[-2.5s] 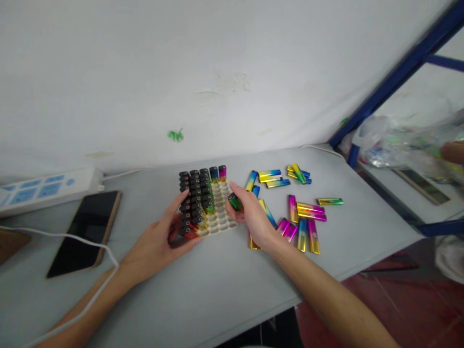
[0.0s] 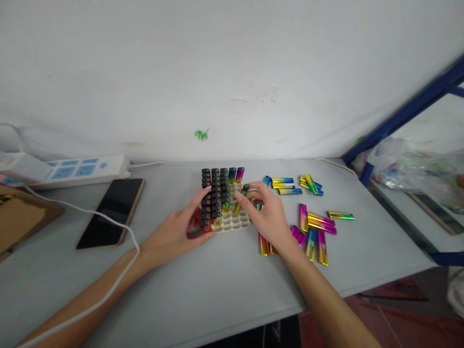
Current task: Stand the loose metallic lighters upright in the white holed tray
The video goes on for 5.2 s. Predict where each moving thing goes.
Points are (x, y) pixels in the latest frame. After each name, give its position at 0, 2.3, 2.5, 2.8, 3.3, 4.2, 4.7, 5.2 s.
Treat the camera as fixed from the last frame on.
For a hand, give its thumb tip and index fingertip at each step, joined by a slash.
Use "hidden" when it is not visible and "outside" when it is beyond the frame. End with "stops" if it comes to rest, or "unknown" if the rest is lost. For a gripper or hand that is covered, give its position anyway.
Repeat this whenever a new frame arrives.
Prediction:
green and gold lighter: (241, 200) (226, 207) stops
blue and gold lighter: hidden (275, 182) (263, 177) (259, 186) (257, 189) (254, 192) (242, 176) (234, 180)
right hand: (235, 194)/(242, 193) (270, 179)/(265, 184) (255, 174)/(254, 179) (250, 177)/(252, 192) (247, 175)/(258, 199) (240, 182)/(252, 200) (236, 171)/(244, 183) (233, 182)/(233, 186)

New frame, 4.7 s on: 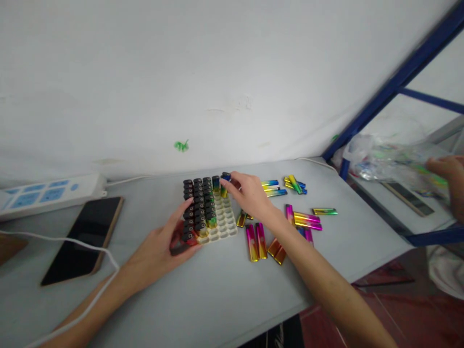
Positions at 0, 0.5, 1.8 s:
right hand: (219, 181)/(229, 192) (218, 192)/(219, 195) (257, 203)/(255, 192)

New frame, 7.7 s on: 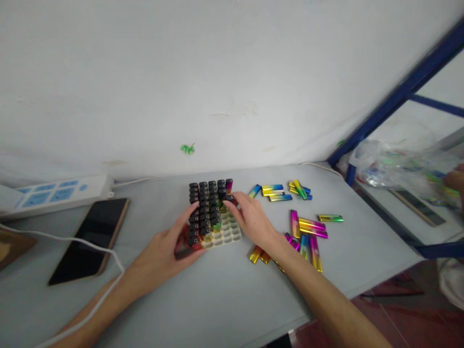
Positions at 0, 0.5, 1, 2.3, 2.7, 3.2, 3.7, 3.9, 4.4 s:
blue and gold lighter: (281, 198) (281, 198) (281, 198) (259, 193) (258, 191) (253, 193) (250, 195) (249, 200) (246, 205)
right hand: (225, 203)/(225, 206) (220, 200)/(223, 201) (275, 191)/(275, 188) (258, 185)/(253, 189) (253, 186)/(246, 191) (248, 186)/(241, 195) (242, 190)/(243, 199) (241, 199)/(243, 204) (235, 205)/(237, 210)

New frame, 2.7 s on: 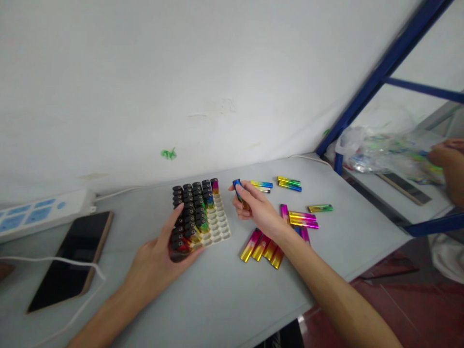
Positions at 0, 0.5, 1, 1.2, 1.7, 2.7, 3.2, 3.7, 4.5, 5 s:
blue and gold lighter: (239, 190) (234, 193) (235, 195) (236, 200) (231, 206) (234, 206) (230, 214) (227, 207) (217, 206) (212, 208)
right hand: (234, 186)/(231, 192) (228, 187)/(226, 196) (226, 191)/(230, 199) (228, 200)/(231, 204) (222, 207)/(225, 212) (237, 182)/(236, 220) (226, 201)/(234, 222) (226, 187)/(221, 208) (214, 205)/(219, 206) (210, 210)/(212, 210)

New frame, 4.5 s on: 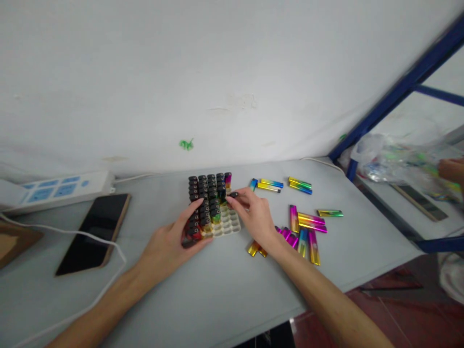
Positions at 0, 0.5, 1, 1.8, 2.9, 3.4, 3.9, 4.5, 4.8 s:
blue and gold lighter: (231, 199) (224, 200) (222, 196) stops
green and gold lighter: (300, 182) (300, 182) (300, 181) (284, 191) (283, 198) stops
blue and gold lighter: (301, 189) (301, 189) (294, 193) (285, 199) (288, 204) (273, 195) (245, 201) (240, 207) (250, 205)
right hand: (227, 198)/(231, 199) (221, 203)/(222, 203) (294, 182)/(295, 178) (287, 204)/(281, 181) (292, 198)/(293, 186) (277, 191)/(281, 184) (247, 197)/(248, 181) (231, 195)/(233, 207) (250, 179)/(252, 216)

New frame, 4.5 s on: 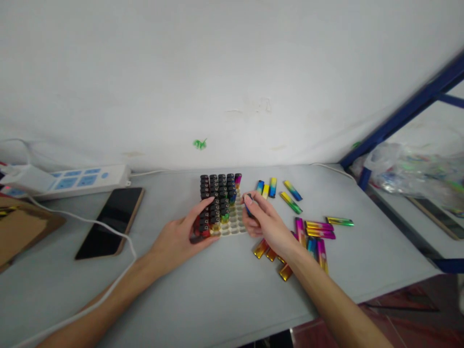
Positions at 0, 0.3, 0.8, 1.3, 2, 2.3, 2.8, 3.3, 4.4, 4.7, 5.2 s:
blue and gold lighter: (250, 207) (260, 206) (259, 209) (254, 210) (245, 207) (242, 200) (233, 205) (232, 201) stops
blue and gold lighter: (293, 190) (293, 190) (293, 190) (293, 190) (293, 190) (293, 190) (293, 190) (293, 190) (277, 194) (265, 192) (267, 205)
left hand: (214, 233)/(209, 200) (214, 233)/(207, 199) (213, 233)/(205, 197) (214, 233)/(208, 198) (214, 233)/(208, 199) (214, 234)/(208, 199) (213, 234)/(196, 191) (212, 232)/(202, 195) stops
right hand: (243, 195)/(243, 207) (262, 180)/(261, 218) (251, 194)/(260, 217) (249, 191)/(256, 220) (240, 201)/(240, 200) (241, 199)/(241, 195) (235, 207)/(231, 201) (247, 199)/(249, 196) (285, 178)/(273, 185) (263, 185)/(259, 198) (256, 192)/(266, 212)

